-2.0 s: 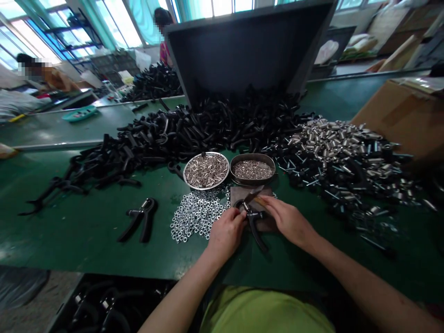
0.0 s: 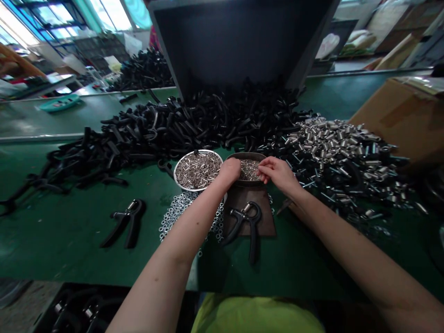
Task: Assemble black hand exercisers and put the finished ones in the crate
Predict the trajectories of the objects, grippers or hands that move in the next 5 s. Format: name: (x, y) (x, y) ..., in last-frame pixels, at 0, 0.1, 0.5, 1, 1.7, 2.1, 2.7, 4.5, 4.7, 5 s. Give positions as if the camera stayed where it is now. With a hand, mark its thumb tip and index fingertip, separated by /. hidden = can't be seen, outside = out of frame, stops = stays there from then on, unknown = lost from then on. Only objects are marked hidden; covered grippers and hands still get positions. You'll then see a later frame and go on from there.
wooden-handled hammer: (287, 204) (287, 204) (287, 204) (287, 204) (287, 204) (310, 222) (284, 204) hidden (307, 216) (299, 206)
black hand exerciser: (246, 224) (246, 224) (246, 224) (246, 224) (250, 222) (251, 223) (252, 223) (129, 217) (129, 218) (121, 218)
left hand: (238, 170)/(240, 168) (238, 169)/(241, 168) (239, 179)/(234, 179) (228, 213)/(224, 215) (251, 219)/(248, 218) (252, 218)/(248, 217) (252, 221)/(248, 220) (122, 219)/(117, 223) (122, 208)/(120, 209) (220, 146)/(220, 144)
right hand: (258, 168)/(257, 169) (258, 175)/(259, 175) (254, 200)/(255, 199) (252, 203)/(252, 205) (270, 207)/(267, 201) (309, 225)/(312, 224) (293, 220)/(281, 202) unknown

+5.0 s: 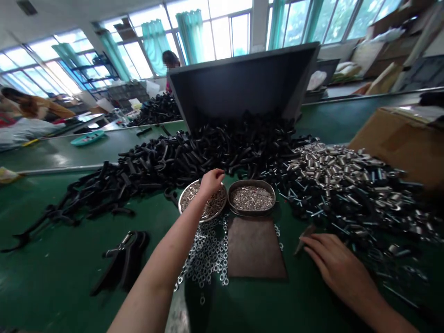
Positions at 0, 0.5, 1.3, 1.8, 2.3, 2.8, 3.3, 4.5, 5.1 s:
wooden-handled hammer: (309, 240) (374, 311) stops
black plastic exerciser handle: hidden (231, 171) (209, 245) (211, 243) (223, 266) (240, 284) (253, 302) (261, 307) (271, 299)
silver coil spring: hidden hidden (313, 227) (320, 235) (312, 241) (274, 281) (274, 269) (271, 266) (275, 276)
left hand: (222, 176)/(222, 174) (234, 160)/(233, 163) (203, 248)/(213, 237) (203, 245)/(213, 237) (242, 269)/(236, 257) (264, 291)/(260, 278) (270, 283)/(264, 278) (276, 281)/(276, 286) (283, 283)/(281, 296)
right hand: (310, 250)/(302, 240) (323, 182)/(316, 181) (316, 221)/(313, 212) (319, 234)/(312, 223) (312, 244)/(305, 235) (265, 287)/(267, 282) (268, 274)/(266, 262) (373, 256)/(371, 258) (281, 284)/(279, 286)

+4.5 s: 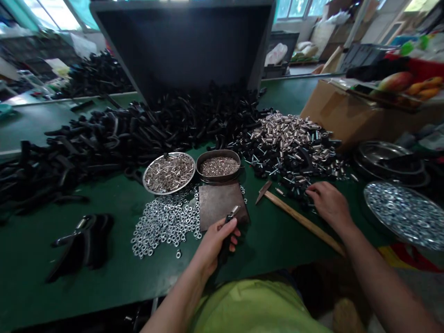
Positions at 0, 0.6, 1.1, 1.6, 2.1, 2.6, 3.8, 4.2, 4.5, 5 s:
black plastic exerciser handle: (225, 240) (233, 233) (219, 239) (216, 234) (213, 235) (208, 229) (215, 215) stops
silver coil spring: (234, 211) (236, 217) (225, 211) (207, 207) (205, 207) (200, 206) (217, 199) (218, 200) (218, 201) hidden
adjusting screw with black knob: hidden hidden (256, 168) (223, 211) (218, 220) (217, 218) stops
left hand: (236, 219)/(238, 225) (241, 219)/(242, 231) (217, 211)/(229, 226) (210, 210)/(215, 218) (208, 214)/(212, 221) (204, 213)/(207, 221) (222, 223)/(213, 208) stops
right hand: (306, 192)/(305, 194) (240, 221)/(239, 223) (268, 171)/(258, 171) (235, 213)/(223, 211) (219, 220)/(216, 219) (219, 214)/(213, 212) (178, 170)/(177, 173) (177, 168)/(177, 170) (184, 167)/(183, 164) (214, 201)/(215, 205)

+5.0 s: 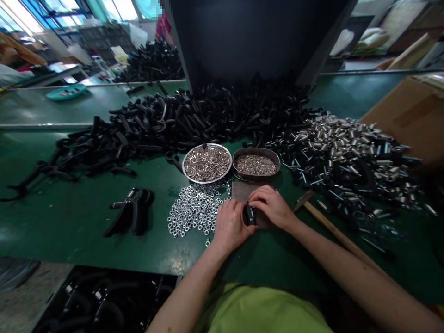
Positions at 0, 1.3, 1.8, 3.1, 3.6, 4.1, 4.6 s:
wooden-handled hammer: (336, 231) (336, 231) (336, 231) (336, 231) (306, 204) (276, 212) (337, 234)
silver coil spring: hidden (255, 202) (253, 200) (261, 204) (261, 203) (262, 198) (262, 191)
adjusting screw with black knob: (252, 216) (252, 217) (250, 211) (254, 214) (254, 214) (254, 216) (261, 208)
left hand: (254, 227)/(247, 208) (255, 228)/(253, 202) (256, 218)/(246, 197) (257, 229)/(251, 206) (257, 228)/(250, 208) (257, 228)/(249, 208) (269, 221)/(252, 203)
right hand: (251, 201)/(252, 205) (242, 171)/(239, 169) (251, 164)/(251, 163) (293, 212)/(289, 204) (305, 216)/(293, 200) (288, 220)/(276, 206) (286, 216)/(281, 198)

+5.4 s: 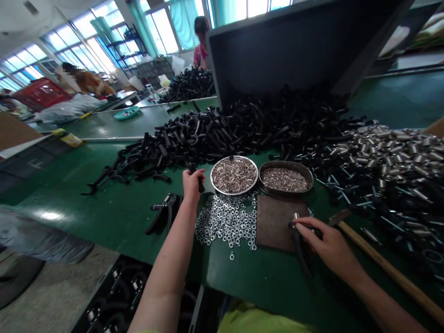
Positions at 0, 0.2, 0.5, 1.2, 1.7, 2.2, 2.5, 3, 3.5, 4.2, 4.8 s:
wooden-handled hammer: (382, 263) (382, 263) (382, 263) (382, 263) (382, 263) (382, 263) (382, 263) (382, 263) (382, 263) (362, 241) (335, 229)
black plastic exerciser handle: (301, 250) (291, 255) (299, 276) (292, 264) (298, 275) (290, 259) stops
silver coil spring: (296, 217) (288, 213) (298, 223) (290, 232) (294, 239) (284, 227) (284, 227) (284, 227) (284, 227) (283, 227) (281, 224)
adjusting screw with black knob: (314, 232) (314, 237) (323, 258) (304, 253) (301, 247) (298, 243) stops
black hooked exerciser handle: (197, 178) (237, 207) (270, 232) (270, 237) (274, 251) (267, 245) (267, 245) (267, 245) (267, 245) (271, 241) (274, 238)
left hand: (206, 171)/(204, 172) (254, 215)/(246, 205) (312, 268)/(286, 233) (301, 261)/(275, 210) (299, 274)/(278, 227) (260, 203)/(258, 191) (235, 183)/(235, 184) (237, 181)/(235, 181) (274, 237)/(272, 230) (274, 236)/(282, 226) (281, 236)/(289, 235)
right hand: (298, 224)/(292, 225) (297, 227)/(286, 226) (303, 242)/(292, 239) (302, 237)/(291, 244) (285, 242)/(288, 249) (274, 206)/(276, 210) (242, 182)/(241, 185) (260, 179)/(253, 176) (280, 212)/(282, 217) (359, 250)/(364, 243) (340, 240)/(321, 221)

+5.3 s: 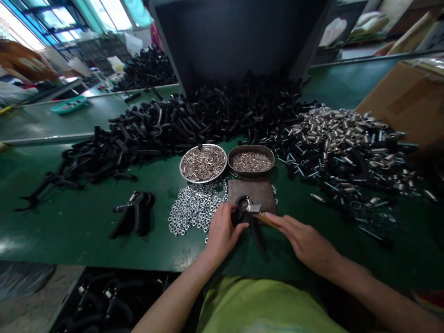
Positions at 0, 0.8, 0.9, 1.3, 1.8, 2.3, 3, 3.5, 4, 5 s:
wooden-handled hammer: (269, 220) (306, 213) (306, 209) (285, 192) (285, 192) (285, 192) (285, 192) (285, 192) (285, 192) (294, 201)
black plastic exerciser handle: (256, 233) (246, 219) (228, 211) (237, 214) (237, 216) (237, 216) (237, 216) (237, 217) stops
adjusting screw with black knob: (251, 207) (236, 196) (235, 195) (236, 201) (234, 200) (234, 200) (234, 200) hidden hidden hidden
black hooked exerciser handle: (238, 214) (249, 217) (249, 216) (255, 215) stops
left hand: (245, 223)/(238, 209) (244, 216)/(244, 208) (248, 215)/(248, 208) (255, 230)/(251, 214) (239, 166)/(240, 166) (242, 162)/(242, 160) (228, 193)/(224, 193) (248, 206)/(244, 206) (253, 208)/(248, 206) (252, 207)/(248, 207)
right hand: (286, 226)/(268, 212) (320, 225)/(304, 209) (317, 219)/(306, 208) (247, 166)/(244, 164) (246, 159)/(246, 161) (253, 162)/(250, 159) (253, 191)/(252, 193) (252, 192)/(252, 193) (253, 191)/(251, 192) (295, 204)/(292, 199)

